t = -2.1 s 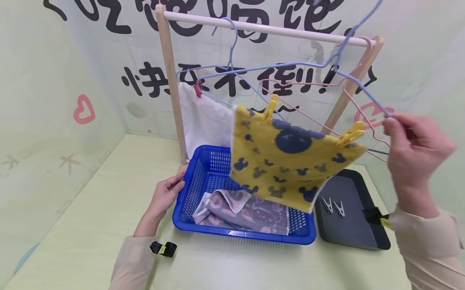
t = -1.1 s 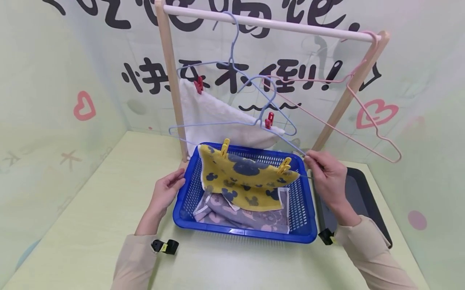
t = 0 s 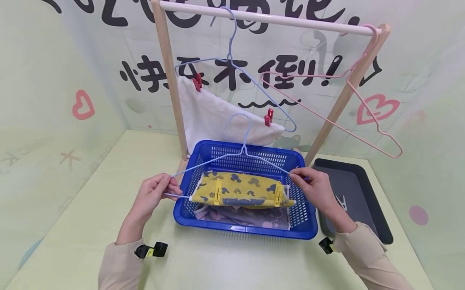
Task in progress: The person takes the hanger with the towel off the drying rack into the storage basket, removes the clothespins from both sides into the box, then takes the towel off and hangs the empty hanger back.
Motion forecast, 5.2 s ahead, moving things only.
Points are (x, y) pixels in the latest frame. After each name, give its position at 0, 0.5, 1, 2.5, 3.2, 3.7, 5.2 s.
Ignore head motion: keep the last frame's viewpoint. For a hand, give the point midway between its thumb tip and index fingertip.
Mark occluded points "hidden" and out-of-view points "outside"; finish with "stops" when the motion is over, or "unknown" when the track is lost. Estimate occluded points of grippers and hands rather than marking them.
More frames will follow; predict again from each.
yellow patterned towel: (243, 190) (241, 190) (241, 190) (241, 189) (241, 189) (241, 189) (231, 194)
yellow clothespin: (278, 194) (276, 188) (275, 189) (339, 224) (338, 227) (336, 223) (336, 223)
right hand: (283, 175) (280, 176) (268, 179) (330, 216) (325, 218) (308, 181) (211, 180)

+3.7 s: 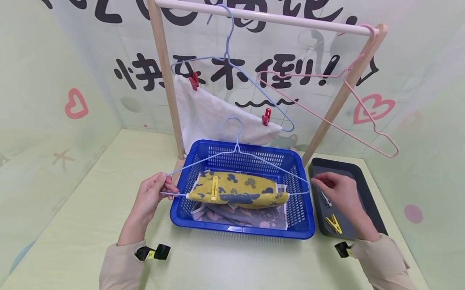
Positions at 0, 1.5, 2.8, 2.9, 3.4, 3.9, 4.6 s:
yellow patterned towel: (238, 189) (229, 195) (236, 188) stops
yellow clothespin: (214, 188) (215, 190) (320, 181) (328, 185) (347, 217) (346, 225) (346, 224)
right hand: (306, 181) (208, 181) (316, 176) (323, 180) (339, 211) (335, 219) (299, 196)

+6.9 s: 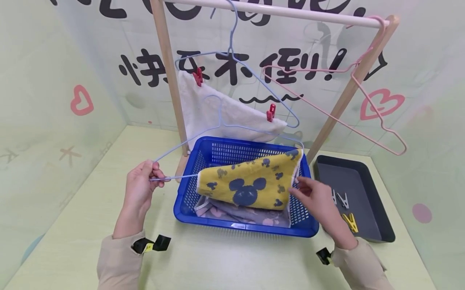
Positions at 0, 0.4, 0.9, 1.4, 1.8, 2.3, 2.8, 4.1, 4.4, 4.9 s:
blue wire hanger: (222, 125) (229, 129) (230, 131) (221, 123) (220, 122) (228, 130) (229, 129) (247, 156) (267, 166) (327, 173)
yellow patterned towel: (251, 184) (249, 186) (249, 187) (255, 184) (255, 181) (251, 188) (246, 196) stops
left hand: (149, 164) (154, 164) (154, 165) (149, 162) (147, 162) (155, 164) (155, 164) (169, 179) (174, 177) (177, 173)
right hand: (285, 185) (286, 168) (283, 175) (284, 200) (281, 208) (279, 172) (276, 192) (299, 187) (321, 204) (374, 231)

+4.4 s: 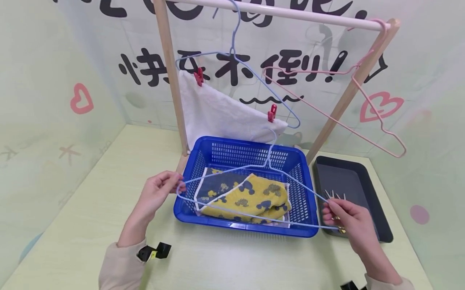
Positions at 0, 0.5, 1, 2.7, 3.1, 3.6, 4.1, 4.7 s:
blue wire hanger: (267, 167) (327, 173) (358, 178) (413, 97) (364, 63) (349, 68) (333, 73) (333, 71)
right hand: (321, 204) (373, 232) (397, 244) outside (420, 132) (395, 125) (372, 130) (334, 111)

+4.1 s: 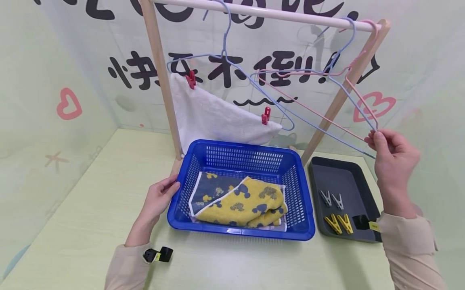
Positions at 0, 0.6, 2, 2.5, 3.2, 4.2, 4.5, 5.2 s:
blue wire hanger: (224, 56) (224, 56) (230, 51) (254, 27) outside (392, 19) (313, 54) (262, 127)
white towel: (214, 116) (214, 116) (217, 114) (231, 108) (261, 106) (268, 121) (261, 148) (245, 177)
red clothespin: (266, 116) (266, 116) (271, 112) (298, 100) (357, 96) (388, 107) (347, 136) (308, 173)
red clothespin: (191, 80) (191, 80) (193, 75) (205, 57) (224, 46) (243, 36) (225, 89) (205, 158)
left hand: (172, 179) (172, 179) (172, 179) (173, 177) (174, 176) (174, 177) (175, 177) (158, 156)
right hand: (366, 130) (328, 112) (266, 91) (297, 74) (368, 61) (402, 71) (353, 109) (302, 156)

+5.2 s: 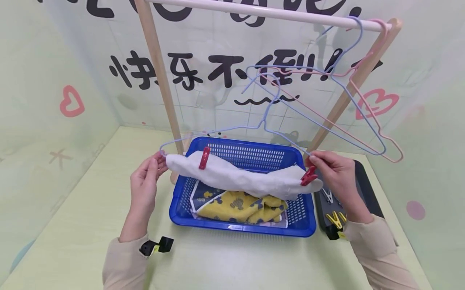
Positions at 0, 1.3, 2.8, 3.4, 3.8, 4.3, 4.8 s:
blue wire hanger: (262, 127) (246, 148) stops
red clothespin: (309, 176) (299, 187) (342, 183) (352, 194) (353, 197) stops
red clothespin: (204, 158) (200, 181) stops
left hand: (156, 157) (164, 172) stops
right hand: (302, 158) (294, 177) (337, 176) (345, 188) (344, 194) stops

